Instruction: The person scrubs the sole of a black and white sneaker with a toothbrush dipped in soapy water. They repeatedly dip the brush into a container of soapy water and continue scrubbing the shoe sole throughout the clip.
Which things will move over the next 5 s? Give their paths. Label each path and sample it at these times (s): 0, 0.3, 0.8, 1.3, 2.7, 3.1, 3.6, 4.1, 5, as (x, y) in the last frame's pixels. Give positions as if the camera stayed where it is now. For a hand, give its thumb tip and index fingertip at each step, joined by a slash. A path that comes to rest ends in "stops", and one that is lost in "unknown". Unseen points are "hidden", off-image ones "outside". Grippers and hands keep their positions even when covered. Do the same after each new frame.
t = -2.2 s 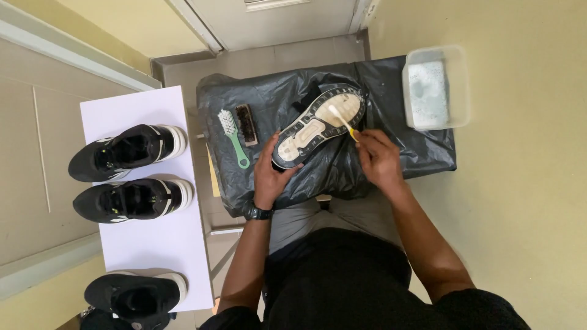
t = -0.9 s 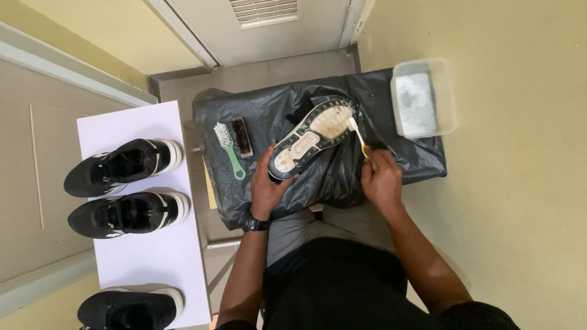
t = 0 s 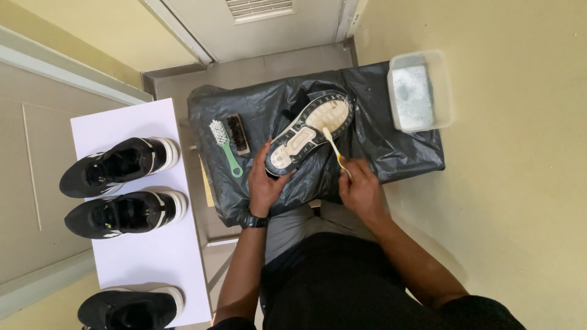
white and yellow toothbrush: (335, 148) (348, 137) (348, 118) (331, 121) (310, 139) (329, 123) (280, 172) (303, 143) (299, 176)
right hand: (344, 171)/(337, 161) (358, 160)/(353, 152) (354, 139)/(351, 129) (342, 140)/(337, 133) (324, 155)/(319, 150) (336, 145)/(333, 135) (299, 186)/(287, 179) (316, 162)/(311, 153) (322, 185)/(312, 180)

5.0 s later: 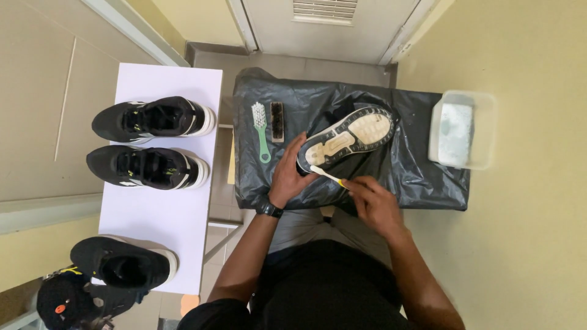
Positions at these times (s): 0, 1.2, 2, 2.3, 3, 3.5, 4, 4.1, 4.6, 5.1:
white and yellow toothbrush: (331, 177) (363, 165) (352, 152) (362, 162) (344, 142) (361, 154) (340, 155) (337, 159) (358, 150) (342, 153)
black sneaker with cream sole: (345, 138) (358, 135) (354, 135) stops
left hand: (322, 171)/(304, 136) (345, 167)/(335, 122) (338, 166)/(326, 127) (341, 164)/(328, 125) (341, 159)/(322, 126) (338, 158)/(315, 125) stops
right hand: (350, 192)/(343, 184) (371, 186)/(367, 175) (366, 174)/(358, 162) (378, 184)/(368, 171) (358, 163)/(349, 150) (374, 180)/(367, 163) (353, 177)/(345, 165) (352, 180)/(343, 169) (371, 174)/(364, 157) (353, 175)/(346, 162)

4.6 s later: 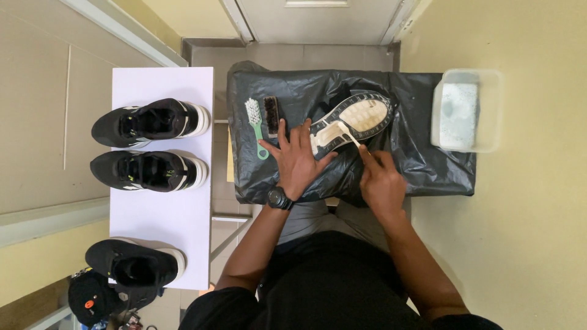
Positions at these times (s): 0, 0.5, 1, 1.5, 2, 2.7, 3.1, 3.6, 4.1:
white and yellow toothbrush: (354, 141) (338, 146) (332, 156) (333, 141) (335, 156) (350, 132) (326, 154) (346, 138) (342, 143)
right hand: (369, 165)/(361, 149) (350, 167)/(342, 154) (346, 178)/(338, 166) (341, 164)/(335, 150) (343, 179)/(337, 165) (355, 162)/(352, 138) (339, 181)/(330, 158) (354, 169)/(346, 141) (349, 172)/(343, 147)

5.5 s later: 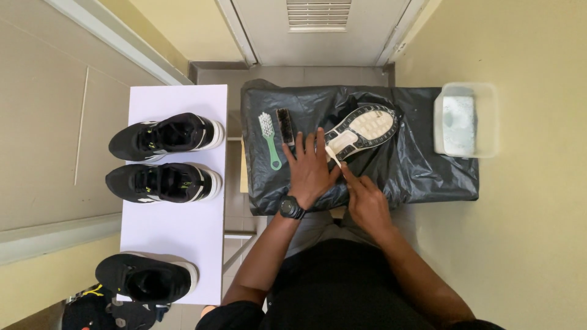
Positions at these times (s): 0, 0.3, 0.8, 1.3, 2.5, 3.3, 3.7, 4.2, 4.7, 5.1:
white and yellow toothbrush: (338, 164) (348, 158) (358, 152) (357, 154) (357, 152) (353, 154) (368, 152) (347, 162) (352, 169) (350, 153)
left hand: (338, 167)/(320, 130) (339, 167)/(327, 130) (340, 166)/(342, 124) (346, 158)/(345, 127) (333, 167)/(361, 123) (337, 168)/(355, 123) (335, 172)/(356, 120) (335, 172)/(357, 120) stops
right hand: (353, 186)/(342, 169) (361, 177)/(352, 160) (369, 176)/(358, 155) (365, 177)/(358, 156) (365, 176)/(358, 155) (365, 175)/(355, 156) (374, 177)/(367, 153) (353, 183)/(345, 163) (362, 189)/(353, 168) (353, 173)/(349, 153)

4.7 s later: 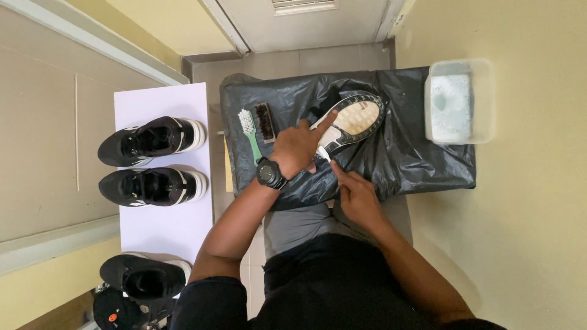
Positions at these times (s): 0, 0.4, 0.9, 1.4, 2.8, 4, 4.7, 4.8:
white and yellow toothbrush: (332, 164) (329, 148) (330, 170) (328, 146) (333, 155) (353, 151) (347, 146) (352, 147)
left hand: (310, 173)/(334, 112) (311, 174)/(334, 113) (311, 173)/(333, 112) (312, 173)/(332, 112) (312, 174)/(331, 114) (309, 175)/(331, 112) (311, 172)/(331, 112) (317, 162)/(333, 111)
right hand: (345, 184)/(332, 163) (334, 168)/(328, 147) (343, 190)/(330, 170) (336, 166)/(327, 146) (344, 176)/(333, 156) (373, 172)/(353, 155) (364, 163)/(345, 147) (370, 166)/(351, 148)

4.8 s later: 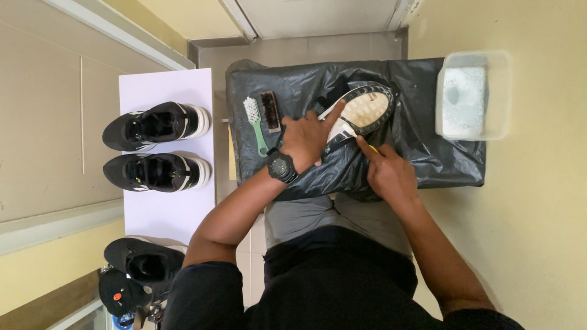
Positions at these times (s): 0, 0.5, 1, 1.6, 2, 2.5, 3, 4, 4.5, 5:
white and yellow toothbrush: (360, 139) (355, 139) (350, 135) (356, 142) (342, 133) (325, 156) (343, 143) (336, 157) (371, 131) (380, 108)
left hand: (323, 154)/(342, 102) (326, 158)/(349, 103) (326, 161)/(351, 104) (313, 166)/(344, 101) (312, 163)/(343, 100) (316, 159)/(342, 100) (316, 150)/(340, 100) (313, 132)/(336, 100) stops
right hand: (377, 160)/(358, 141) (370, 158)/(353, 139) (363, 154)/(347, 136) (371, 162)/(353, 142) (350, 150)/(341, 129) (330, 172)/(322, 156) (353, 162)/(343, 144) (344, 176)/(335, 158) (377, 153)/(372, 133) (382, 129)/(380, 107)

